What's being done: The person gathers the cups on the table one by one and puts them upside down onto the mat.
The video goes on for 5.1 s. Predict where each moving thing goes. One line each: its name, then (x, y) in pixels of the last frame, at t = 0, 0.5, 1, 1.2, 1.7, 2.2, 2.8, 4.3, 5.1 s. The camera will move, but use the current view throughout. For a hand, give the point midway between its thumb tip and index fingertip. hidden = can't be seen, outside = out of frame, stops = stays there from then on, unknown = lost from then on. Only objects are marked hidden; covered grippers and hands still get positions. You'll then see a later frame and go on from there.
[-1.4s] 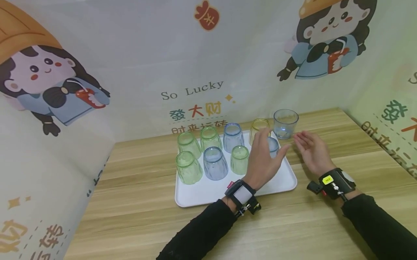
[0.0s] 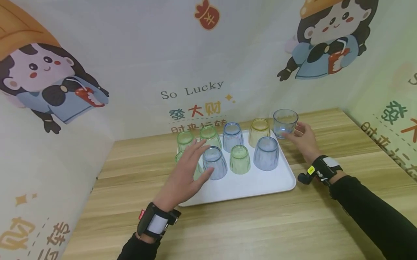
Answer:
clear blue glass cup: (285, 123) (285, 123) (284, 124) (285, 124) (287, 125) (293, 123) (296, 114) (296, 111) (275, 118)
left hand: (207, 155) (170, 162) (169, 168) (169, 169) unknown
right hand: (280, 127) (278, 125) (277, 119) (276, 119) (279, 120) (285, 117) (291, 110) (294, 109) (273, 117)

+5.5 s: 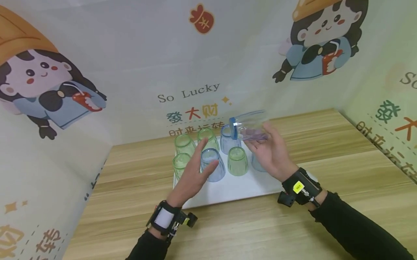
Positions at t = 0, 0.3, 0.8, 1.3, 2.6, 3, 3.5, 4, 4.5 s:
clear blue glass cup: (249, 126) (233, 134) (218, 144) (219, 145) (222, 166) (224, 173) (227, 175) (229, 177) (232, 179)
left hand: (206, 146) (208, 139) (211, 136) (210, 136) (222, 162) (224, 169) (224, 169) (225, 170) (228, 171)
right hand: (248, 123) (236, 130) (224, 140) (223, 139) (260, 124) (274, 114) (278, 113) (274, 127) (275, 131)

